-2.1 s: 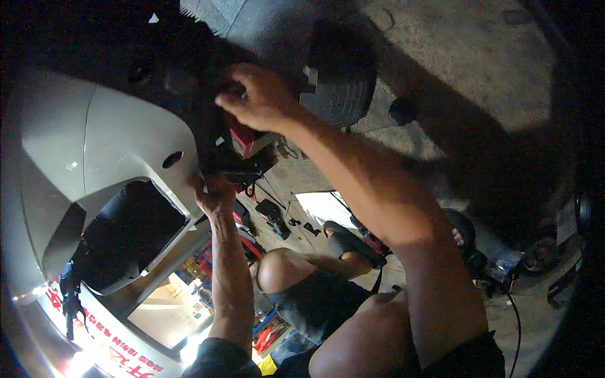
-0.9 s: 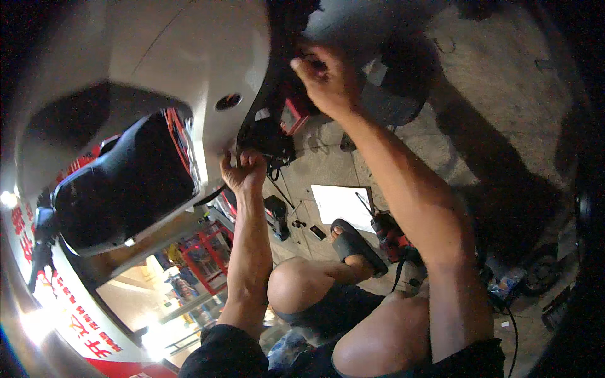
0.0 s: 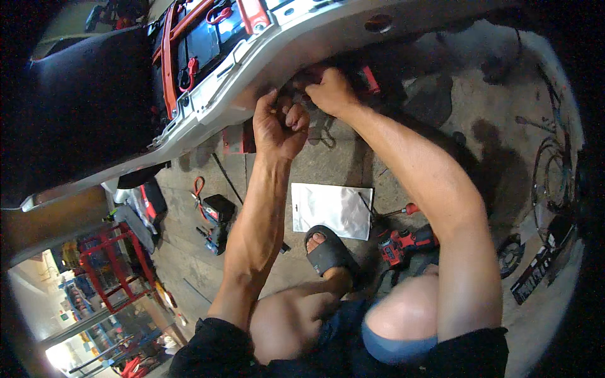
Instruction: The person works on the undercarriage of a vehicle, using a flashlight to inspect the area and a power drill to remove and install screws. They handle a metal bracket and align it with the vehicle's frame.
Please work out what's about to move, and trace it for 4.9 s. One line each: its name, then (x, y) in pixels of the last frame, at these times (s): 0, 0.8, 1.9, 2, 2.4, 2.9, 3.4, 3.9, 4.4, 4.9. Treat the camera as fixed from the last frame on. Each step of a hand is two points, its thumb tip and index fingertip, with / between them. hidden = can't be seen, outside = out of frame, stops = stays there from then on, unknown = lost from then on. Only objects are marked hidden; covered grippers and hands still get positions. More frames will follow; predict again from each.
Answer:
silver scooter side panel with mounting tab: (326, 33) (324, 55) (313, 62) (302, 71) (245, 76) (242, 89) (239, 104) (249, 88) (274, 82) (270, 89)
left hand: (271, 91)/(273, 105) (288, 110)/(286, 122) (299, 110)/(293, 99) (300, 110)/(293, 98) (301, 184)/(307, 180) (250, 218)/(263, 216) (198, 64)/(189, 44) (231, 128)/(220, 103) (245, 141)/(236, 118) (240, 139)/(234, 122)
right hand: (302, 84)/(299, 76) (318, 92)/(313, 75) (304, 112)/(303, 99) (271, 110)/(257, 82) (240, 86)/(224, 63) unknown

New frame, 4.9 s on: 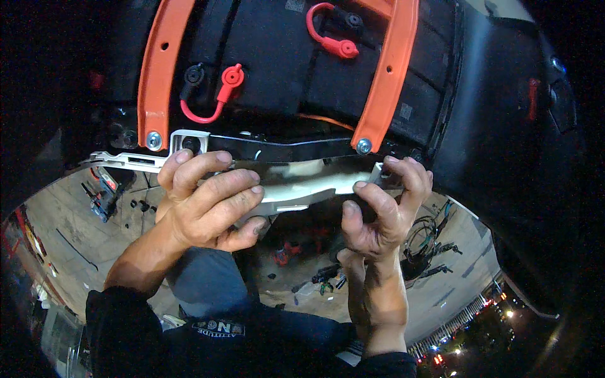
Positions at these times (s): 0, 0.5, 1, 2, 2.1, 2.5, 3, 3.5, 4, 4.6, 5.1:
black flashlight with yellow button: hidden hidden hidden (179, 220) (176, 218) (165, 247) (278, 158) (281, 157) (269, 186) (255, 189) (281, 168)
silver scooter side panel with mounting tab: (317, 187) (319, 190) (312, 189) (310, 165) (310, 165) (279, 198) (311, 192) (367, 171) (362, 173) (358, 176) (351, 171)
left hand: (260, 220)/(254, 191) (262, 221)/(256, 192) (260, 210)/(263, 173) (183, 220)/(173, 217) (179, 218)/(170, 213) (161, 266)/(152, 218) (272, 195)/(298, 138) (265, 192)/(292, 170) (263, 202)/(287, 164) (233, 190)/(257, 148) (228, 200)/(262, 171)
right hand: (345, 202)/(358, 187) (350, 199)/(361, 189) (343, 215)/(345, 211) (335, 232)/(376, 195) (314, 189)/(342, 146) (290, 208)/(307, 178) (282, 208)/(302, 179) (284, 222)/(296, 191) (283, 230)/(292, 206) (280, 232)/(292, 211) (286, 208)/(292, 199)

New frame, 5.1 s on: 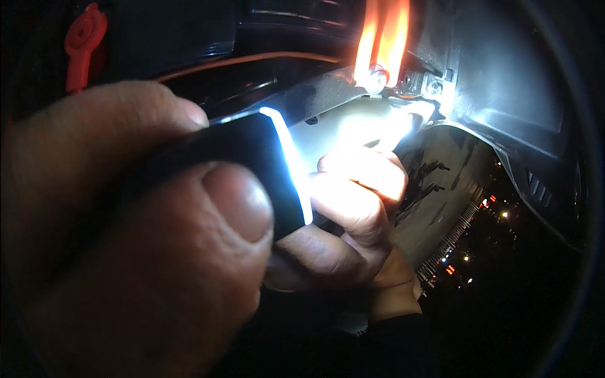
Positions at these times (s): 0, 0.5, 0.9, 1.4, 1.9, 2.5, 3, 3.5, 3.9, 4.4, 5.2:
black flashlight with yellow button: (232, 151) (200, 206) (186, 163) (206, 141) (181, 213) (161, 242) (138, 163) hidden hidden outside (176, 318)
silver scooter side panel with mounting tab: (350, 130) (349, 135) (331, 144) (317, 161) (322, 170) (329, 153) (329, 149) (320, 158) (309, 163) (343, 144) (374, 143)
left hand: (168, 257)/(190, 202) (179, 259)/(200, 210) (154, 260)/(176, 208) (116, 253)/(159, 164) (148, 292)/(156, 241) (174, 286)/(209, 241) (160, 265)/(68, 189) unknown
right hand: (261, 221)/(266, 212) (265, 232)/(270, 227) (267, 239)/(272, 221) (261, 265)/(264, 225) (264, 277)/(264, 238) (269, 255)/(273, 239) (266, 257)/(275, 227) (273, 260)/(273, 223) (264, 268)/(269, 227) (258, 254)/(261, 214) (268, 233)/(268, 220)

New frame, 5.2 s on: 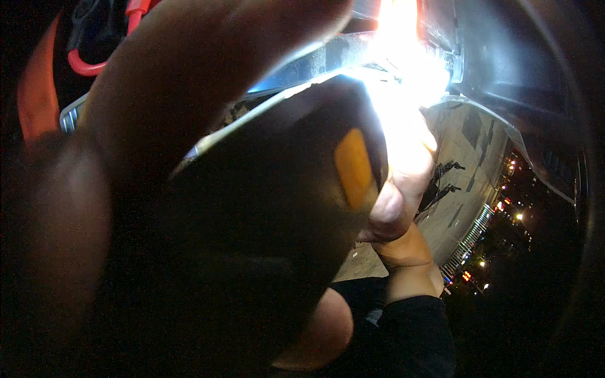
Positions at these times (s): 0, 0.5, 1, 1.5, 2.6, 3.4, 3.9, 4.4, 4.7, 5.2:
black flashlight with yellow button: (251, 222) (140, 188) (190, 213) (262, 250) (158, 220) (187, 248) (193, 205) (192, 215) (211, 215) (189, 215)
silver scooter side panel with mounting tab: (402, 90) (355, 88) (338, 83) (357, 102) (342, 115) (349, 129) (346, 124) (349, 127) (348, 130) (348, 124)
left hand: (245, 311)/(257, 153) (117, 325)/(113, 156) (202, 313)/(68, 231) (306, 328)/(120, 183) (136, 222)/(149, 168) (141, 84)/(293, 115) (36, 173)/(170, 48) (59, 134)/(193, 30) (58, 161)/(196, 45) (69, 104)/(210, 34)
right hand: (319, 180)/(326, 156) (464, 95)/(454, 87) (470, 86)/(464, 74) (477, 93)/(474, 81) (477, 102)/(477, 99) (468, 97)/(468, 94) (466, 98)/(466, 95) (466, 98)/(466, 95) (467, 98)/(466, 95) (457, 105)/(457, 101)

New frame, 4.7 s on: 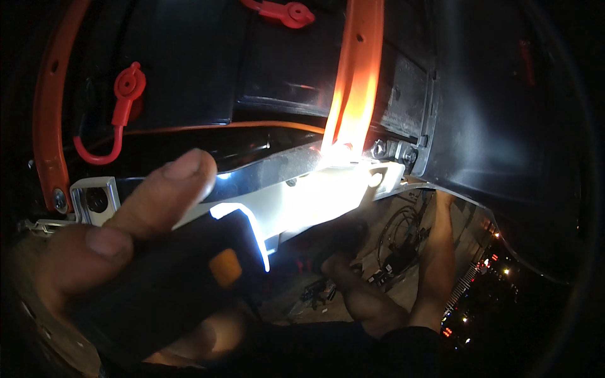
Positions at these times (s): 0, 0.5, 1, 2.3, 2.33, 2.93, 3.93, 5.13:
black flashlight with yellow button: (168, 288) (158, 282) (147, 273) (184, 296) (184, 295) (351, 298) (312, 301) (297, 315)
silver scooter side panel with mounting tab: (326, 197) (323, 195) (318, 187) (336, 232) (336, 232) (317, 235) (309, 190) (354, 187)
left hand: (86, 237)/(167, 173) (87, 192)/(180, 157) (104, 301)/(70, 143) (227, 346)/(136, 228) (231, 346)/(138, 225) (270, 359)/(219, 261) (250, 292)/(263, 227) (251, 277)/(267, 198)
right hand: (453, 167)/(453, 164) (441, 174)/(442, 171) (435, 178)/(437, 173) (395, 229)/(397, 224) (383, 244)/(388, 238) (296, 281)/(344, 258) (277, 274)/(299, 276) (265, 292)/(292, 280)

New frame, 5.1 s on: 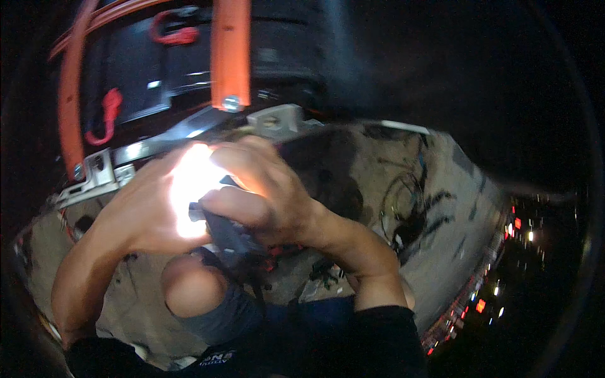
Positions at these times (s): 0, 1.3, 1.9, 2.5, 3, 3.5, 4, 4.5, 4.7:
black flashlight with yellow button: (230, 241) (210, 203) (213, 209) (209, 202) (224, 220) (233, 211) (262, 239) (323, 166) (319, 172)
silver scooter side panel with mounting tab: (269, 128) (280, 129) (285, 127) (276, 128) (279, 125) (273, 125) (272, 127) (258, 144) (266, 141)
left hand: (208, 222)/(215, 156) (202, 204)/(211, 171) (211, 214)/(221, 182) (209, 196)/(208, 174) (215, 211)/(243, 192) (220, 200)/(221, 168) (218, 198)/(234, 161) (212, 201)/(225, 155) (227, 198)/(238, 150)
right hand: (211, 227)/(205, 194) (194, 210)/(206, 171) (195, 218)/(204, 173) (192, 206)/(208, 171) (213, 213)/(209, 181) (212, 205)/(221, 174) (241, 211)/(244, 189) (293, 172)/(313, 134) (292, 175)/(309, 140)

